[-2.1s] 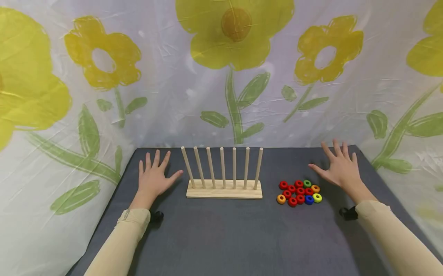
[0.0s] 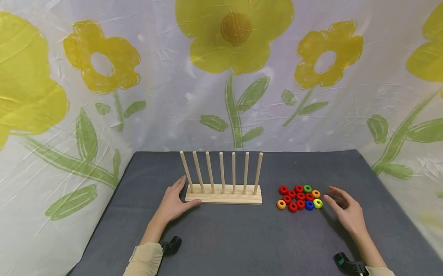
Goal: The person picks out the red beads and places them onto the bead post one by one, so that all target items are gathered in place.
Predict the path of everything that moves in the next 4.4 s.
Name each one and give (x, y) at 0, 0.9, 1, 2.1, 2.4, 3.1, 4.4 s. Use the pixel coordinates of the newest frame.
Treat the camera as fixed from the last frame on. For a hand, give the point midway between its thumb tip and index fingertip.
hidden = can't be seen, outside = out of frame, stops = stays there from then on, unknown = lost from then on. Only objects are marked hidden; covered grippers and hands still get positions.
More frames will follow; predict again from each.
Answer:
right hand: (319, 190) (316, 197) (317, 198) (302, 200) (295, 203) (293, 205) (291, 205)

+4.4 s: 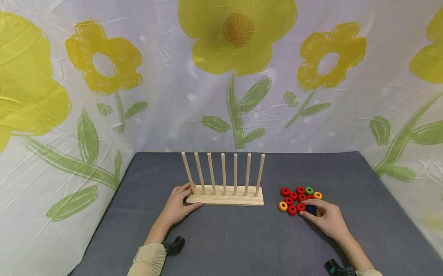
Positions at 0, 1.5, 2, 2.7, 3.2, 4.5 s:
red bead: (301, 208) (300, 200) (298, 196) (293, 191) (290, 187) (280, 174)
right hand: (293, 207) (292, 200) (290, 197) (286, 191) (283, 187) (274, 174)

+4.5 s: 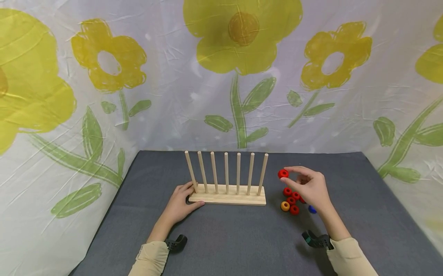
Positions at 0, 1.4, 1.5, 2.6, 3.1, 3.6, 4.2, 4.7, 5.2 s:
red bead: (283, 174) (277, 161) (277, 161) (271, 152) (268, 153) (267, 154) (266, 155) (259, 193) (259, 193)
right hand: (277, 174) (271, 161) (271, 161) (265, 152) (262, 153) (260, 154) (259, 156) stops

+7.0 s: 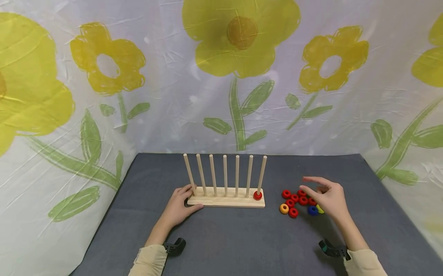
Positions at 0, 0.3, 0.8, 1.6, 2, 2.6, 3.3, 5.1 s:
red bead: (293, 212) (293, 212) (293, 212) (293, 212) (292, 214) (292, 214) (294, 209) (292, 194)
right hand: (294, 182) (297, 189) (291, 204) (285, 213) (284, 214) (284, 213) (286, 209) (286, 194)

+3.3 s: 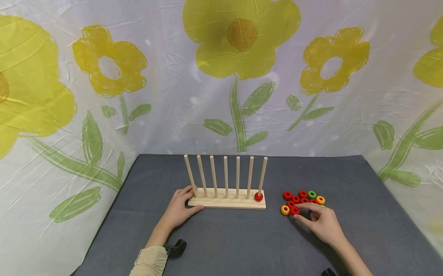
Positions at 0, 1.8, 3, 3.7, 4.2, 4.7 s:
red bead: (295, 211) (293, 195) (285, 185) (281, 181) (279, 178) (279, 175)
right hand: (287, 210) (287, 196) (279, 186) (274, 181) (273, 178) (272, 176)

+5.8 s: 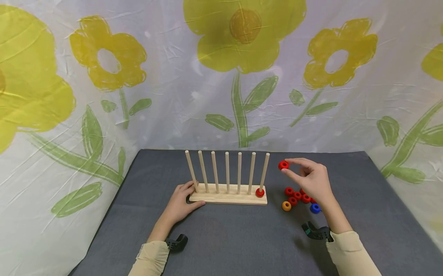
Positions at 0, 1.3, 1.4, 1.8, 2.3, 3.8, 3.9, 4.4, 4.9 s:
red bead: (284, 166) (281, 162) (281, 162) (280, 161) (279, 158) (276, 153) (276, 153) (272, 153) (269, 152)
right hand: (277, 166) (274, 163) (274, 163) (273, 161) (273, 159) (270, 153) (270, 153) (265, 154) (264, 153)

